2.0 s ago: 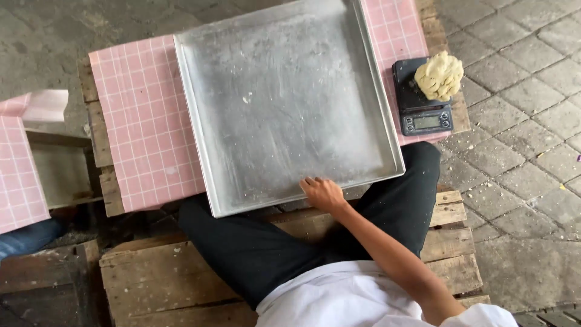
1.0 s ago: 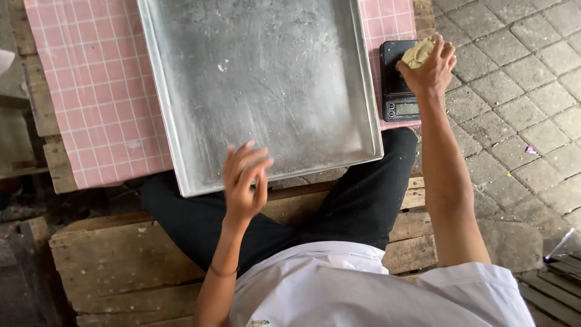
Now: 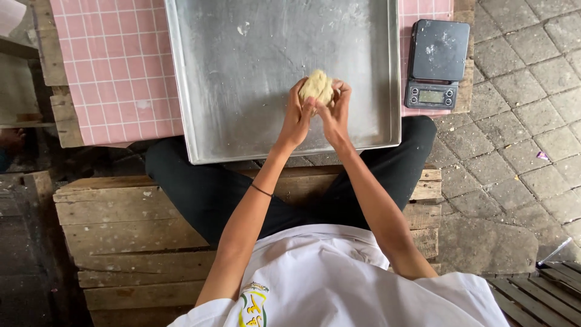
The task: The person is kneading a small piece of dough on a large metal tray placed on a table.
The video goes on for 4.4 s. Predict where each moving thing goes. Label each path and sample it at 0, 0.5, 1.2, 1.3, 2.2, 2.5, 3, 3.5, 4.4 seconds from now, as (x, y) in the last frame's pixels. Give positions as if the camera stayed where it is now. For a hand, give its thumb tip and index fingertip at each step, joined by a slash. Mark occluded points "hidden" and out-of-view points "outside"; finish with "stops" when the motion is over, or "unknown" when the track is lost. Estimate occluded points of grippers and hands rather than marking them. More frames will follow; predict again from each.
pale yellow lump of dough: (317, 89) (317, 100) (308, 86) (308, 84) (313, 113) (314, 112) (317, 104) (317, 100) (310, 105)
left hand: (310, 98)/(308, 79) (273, 94)/(276, 78) (262, 89)/(269, 80) (261, 89)/(269, 80) (308, 133)/(301, 104) (315, 133)/(306, 105) (305, 116)/(310, 89) (311, 112)/(316, 84) (264, 95)/(268, 81)
right hand: (317, 101)/(333, 86) (298, 101)/(304, 90) (280, 88)/(289, 90) (279, 88)/(288, 89) (345, 87)/(317, 89) (348, 85)/(318, 88) (308, 101)/(313, 87) (288, 95)/(311, 95) (281, 119)/(295, 102)

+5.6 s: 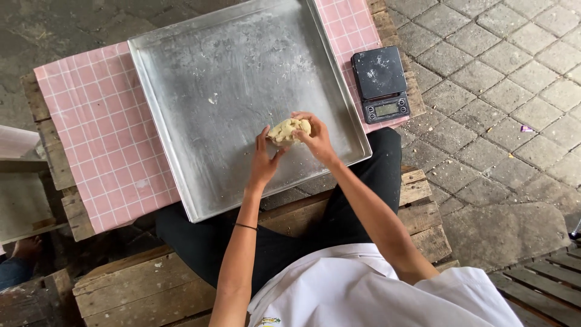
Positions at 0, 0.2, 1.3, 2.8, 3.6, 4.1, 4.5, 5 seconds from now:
pale yellow lump of dough: (289, 132) (288, 134) (280, 127) (296, 127) (296, 120) (295, 115) (294, 115) (307, 111)
left hand: (288, 149)/(270, 128) (283, 143)/(273, 129) (252, 140)/(248, 124) (253, 141)/(253, 129) (253, 138)/(253, 125) (253, 134)/(255, 122) (254, 135)/(257, 126) (252, 137)/(255, 128)
right hand: (289, 132)/(292, 118) (284, 142)/(282, 116) (258, 134)/(268, 122) (307, 127)/(294, 108) (274, 127)/(277, 116) (268, 111)/(280, 112) (268, 106)/(280, 110) (313, 87)/(307, 93)

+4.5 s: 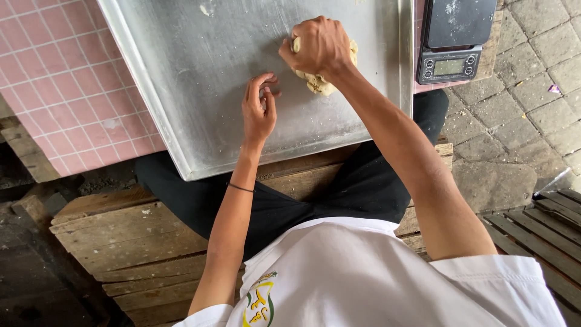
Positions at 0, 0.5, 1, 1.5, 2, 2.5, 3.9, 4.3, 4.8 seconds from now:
pale yellow lump of dough: (323, 62) (349, 74) (349, 98) (346, 81) (348, 63) (347, 66) (340, 86) (341, 79) (340, 72)
right hand: (289, 41)/(306, 52) (371, 43)/(356, 45) (338, 98)/(336, 86) (316, 81)/(332, 67) (316, 50)/(328, 57) (328, 39)/(338, 53) (318, 103)/(317, 81) (306, 85)/(312, 71) (304, 71)/(313, 71)

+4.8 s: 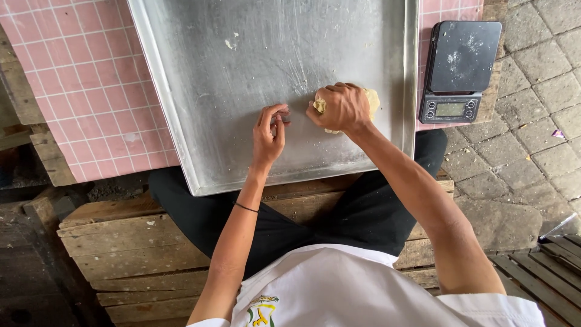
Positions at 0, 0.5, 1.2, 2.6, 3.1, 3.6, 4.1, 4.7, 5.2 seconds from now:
pale yellow lump of dough: (347, 107) (345, 110) (349, 133) (353, 99) (353, 118) (354, 128) (350, 129) (351, 113) (351, 114)
right hand: (314, 104)/(323, 105) (313, 99)/(330, 103) (364, 129)/(354, 99) (339, 70)/(354, 85) (358, 79)/(350, 70) (340, 119)/(332, 109) (309, 130)/(325, 105) (314, 110)/(326, 100) (319, 103)/(333, 107)

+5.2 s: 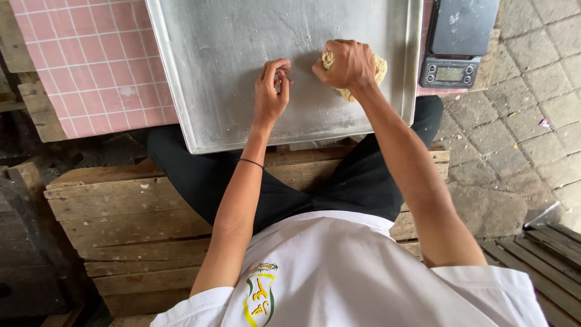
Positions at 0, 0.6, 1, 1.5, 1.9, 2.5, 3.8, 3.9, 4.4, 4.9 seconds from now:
pale yellow lump of dough: (354, 72) (359, 89) (358, 85) (349, 83) (351, 78) (367, 73) (355, 82) (354, 79) (355, 68) (358, 71)
right hand: (322, 61)/(337, 64) (360, 81)/(373, 73) (354, 82)/(351, 73) (323, 84)/(332, 74) (322, 68)/(330, 70) (395, 37)/(374, 53) (334, 77)/(338, 75) (333, 73)/(338, 73) (344, 50)/(347, 64) (387, 33)/(369, 47)

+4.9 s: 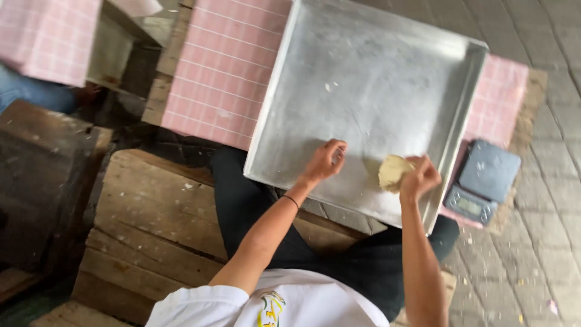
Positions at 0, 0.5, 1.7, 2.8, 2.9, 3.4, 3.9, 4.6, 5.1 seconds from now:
pale yellow lump of dough: (396, 173) (392, 181) (402, 183) (392, 164) (393, 163) (394, 170) (394, 169) (387, 179) (386, 173)
right hand: (427, 155)/(410, 159) (392, 182)/(399, 163) (400, 182)/(419, 161) (378, 157)/(384, 158) (378, 154)/(384, 157) (387, 149)/(392, 157) (405, 162)/(405, 165) (387, 180)/(387, 170) (373, 164)/(380, 165)

